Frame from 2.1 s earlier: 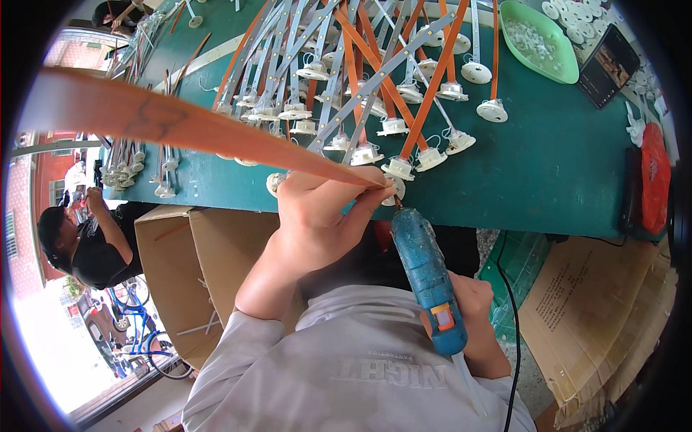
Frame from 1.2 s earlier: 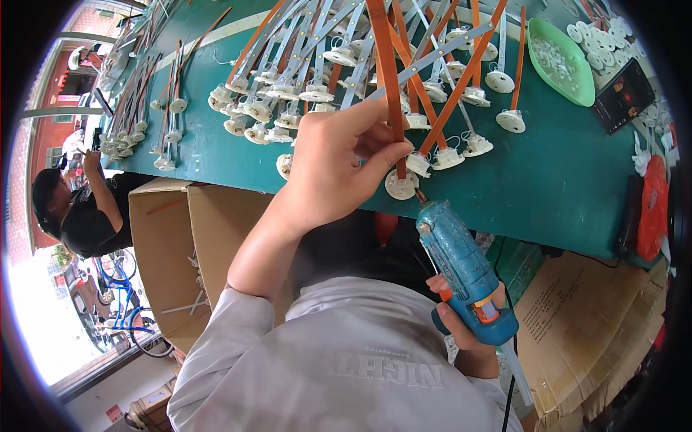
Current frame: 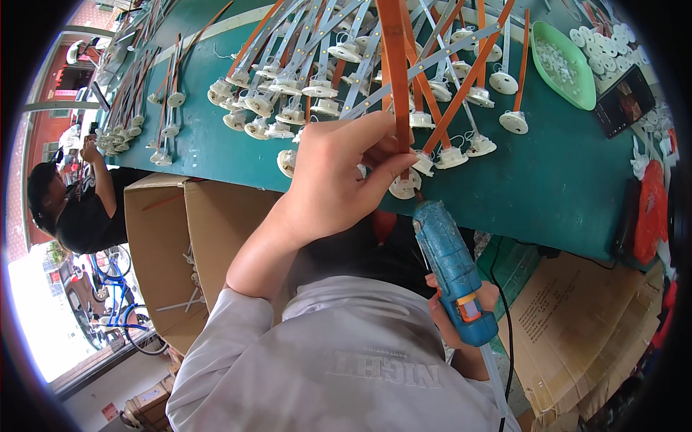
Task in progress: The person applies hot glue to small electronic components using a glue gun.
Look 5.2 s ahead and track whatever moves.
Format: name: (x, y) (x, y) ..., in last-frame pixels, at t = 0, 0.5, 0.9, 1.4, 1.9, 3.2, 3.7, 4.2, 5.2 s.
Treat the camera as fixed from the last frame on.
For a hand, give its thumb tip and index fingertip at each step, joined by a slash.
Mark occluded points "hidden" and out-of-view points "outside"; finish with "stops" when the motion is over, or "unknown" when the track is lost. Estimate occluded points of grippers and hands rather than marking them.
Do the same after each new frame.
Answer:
blue hot glue gun: (451, 270) (493, 260) (601, 241) (599, 210) (559, 220) (476, 252) (466, 260) (516, 244) (601, 206)
orange-backed LED strip with white base: (398, 76) (378, 69) (298, 95) (262, 160) (253, 188) (257, 206) (263, 148) (416, 60) outside
left hand: (401, 156)/(402, 143) (395, 169)/(398, 160) (387, 174)/(389, 166) (377, 179)/(381, 172) (382, 184)/(385, 176) (389, 185)/(390, 175) (389, 182)/(388, 174) (406, 151)/(403, 146) (372, 58)/(392, 51)
right hand: (431, 300)/(438, 291) (460, 292)/(469, 268) (562, 264)/(573, 228) (564, 227)/(575, 192) (537, 269)/(529, 236) (461, 301)/(459, 272) (456, 306)/(454, 276) (497, 298)/(489, 263) (584, 229)/(579, 205)

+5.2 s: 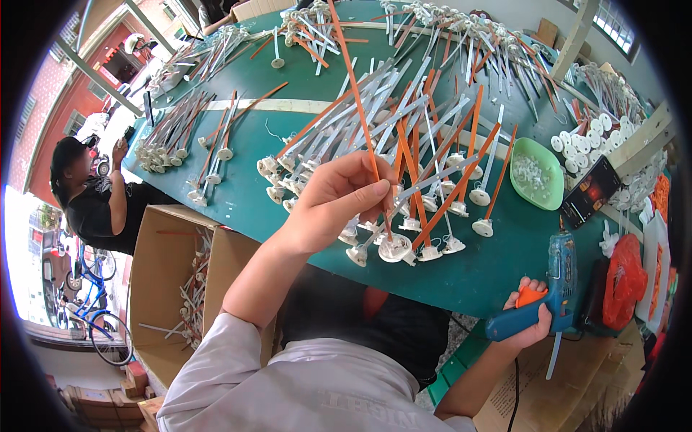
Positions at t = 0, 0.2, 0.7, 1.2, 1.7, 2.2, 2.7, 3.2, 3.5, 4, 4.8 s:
orange-backed LED strip with white base: (364, 130) (353, 126) (391, 119) (412, 113) (503, 195) (483, 193) stops
left hand: (385, 186)/(397, 181) (371, 173)/(399, 168) (394, 155)/(399, 160) (411, 136)/(404, 147) (490, 226)/(497, 184) (377, 168)/(385, 144) (211, 158)/(209, 153) (209, 155)/(207, 155) (217, 151)/(214, 145) (206, 146)/(207, 144) (167, 167)/(164, 165)

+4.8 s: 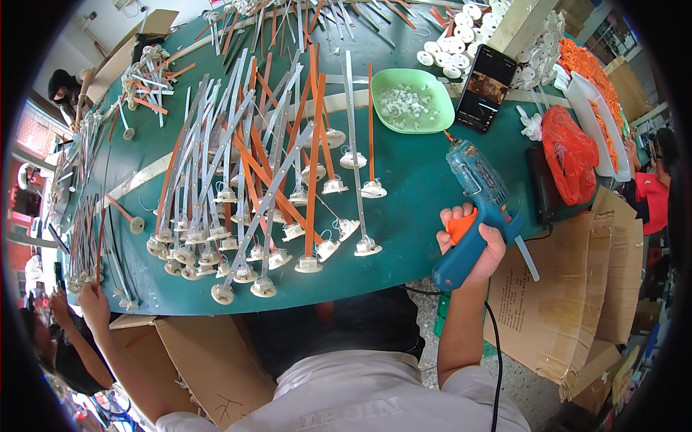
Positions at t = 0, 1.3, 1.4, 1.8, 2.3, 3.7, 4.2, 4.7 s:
orange-backed LED strip with white base: (99, 243) (170, 283) (177, 276) (203, 223) (182, 286) (224, 350) (237, 364) (245, 366)
left hand: (96, 288)/(93, 288) (276, 300)/(276, 295) (275, 299)/(274, 294) (282, 278)/(274, 268) (284, 299)/(282, 291) (277, 298)/(275, 289) stops

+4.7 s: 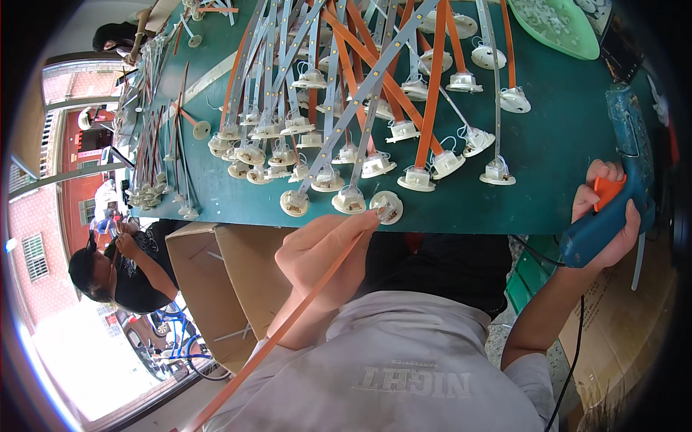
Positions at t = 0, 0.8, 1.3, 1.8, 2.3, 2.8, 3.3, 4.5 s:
blue hot glue gun: (629, 162) (627, 164) (628, 163) (628, 159) (624, 147) (631, 155) stops
orange-backed LED strip with white base: (303, 306) (254, 226) (251, 264) (197, 90) (258, 59) hidden hidden hidden
orange-backed LED strip with white base: hidden hidden hidden hidden hidden (158, 151) (165, 146) (221, 163)
left hand: (363, 217)/(367, 210) (376, 205)/(380, 200) (371, 209)/(373, 202) (242, 148)/(241, 120) (248, 90)/(248, 86) (173, 161)/(171, 160) (182, 160)/(181, 156) (349, 196)/(336, 181)
right hand: (629, 207)/(619, 172) (629, 208)/(616, 172) (629, 207)/(617, 171) (625, 205)/(614, 175) (622, 189)/(609, 163) (618, 181)/(618, 162) (619, 173)/(619, 161) (628, 199)/(618, 169)

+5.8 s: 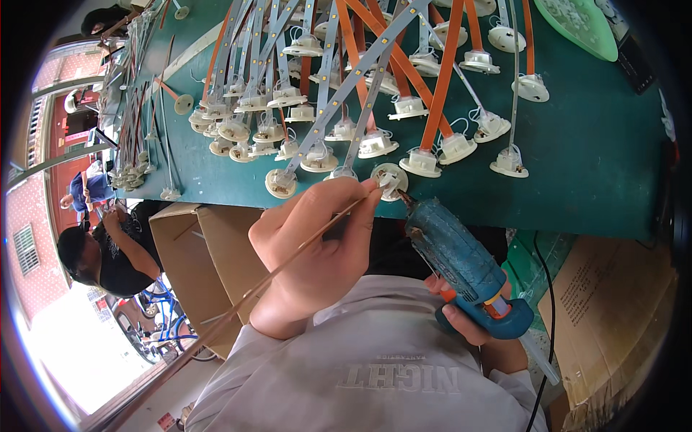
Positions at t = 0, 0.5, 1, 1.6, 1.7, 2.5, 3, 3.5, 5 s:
blue hot glue gun: (463, 262) (454, 262) (453, 267) (456, 266) (458, 265) (458, 263) (460, 261) (459, 262) (450, 271)
orange-backed LED strip with white base: (270, 279) (259, 256) (265, 274) (261, 269) (262, 271) (261, 272) (266, 275) (299, 300) (263, 273)
left hand: (371, 186)/(360, 186) (370, 189)/(354, 188) (373, 189)/(363, 189) (371, 191)/(361, 188) (371, 191)/(363, 189) (374, 190)/(365, 186) (374, 191)/(365, 187) (373, 195)/(369, 191) (376, 191)/(377, 182)
right hand: (448, 305)/(442, 284) (437, 308)/(429, 294) (433, 305)/(444, 304) (435, 303)/(446, 302) (434, 302)/(444, 300) (437, 303)/(449, 303) (439, 303)/(448, 299) (441, 296)/(449, 291) (441, 307)/(444, 297)

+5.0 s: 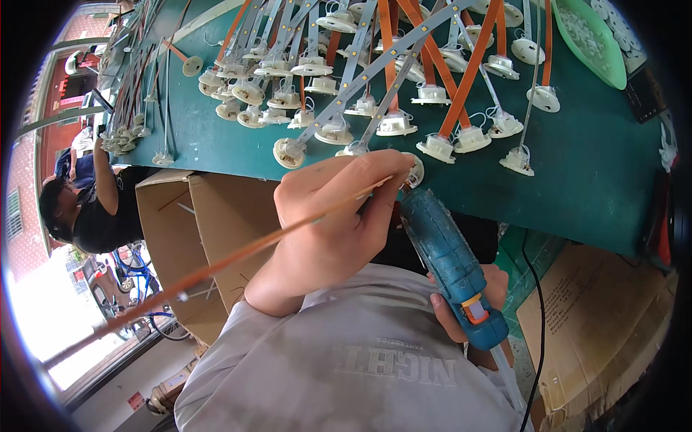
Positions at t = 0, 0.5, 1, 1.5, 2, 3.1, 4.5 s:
blue hot glue gun: (449, 261) (451, 263) (455, 261) (453, 263) (452, 264) (462, 260) (632, 172)
orange-backed LED strip with white base: (270, 239) (267, 231) (268, 227) (265, 222) (265, 222) (258, 209) outside
left hand: (392, 169)/(397, 159) (393, 170)/(400, 160) (394, 168)/(400, 160) (392, 169)/(401, 159) (394, 169)/(404, 159) (395, 170)/(404, 163) outside
right hand: (437, 297)/(441, 286) (437, 298)/(446, 291) (442, 297)/(441, 290) (442, 298)/(442, 291) (439, 298)/(449, 296) (445, 306)/(451, 283) (623, 186)/(611, 165)

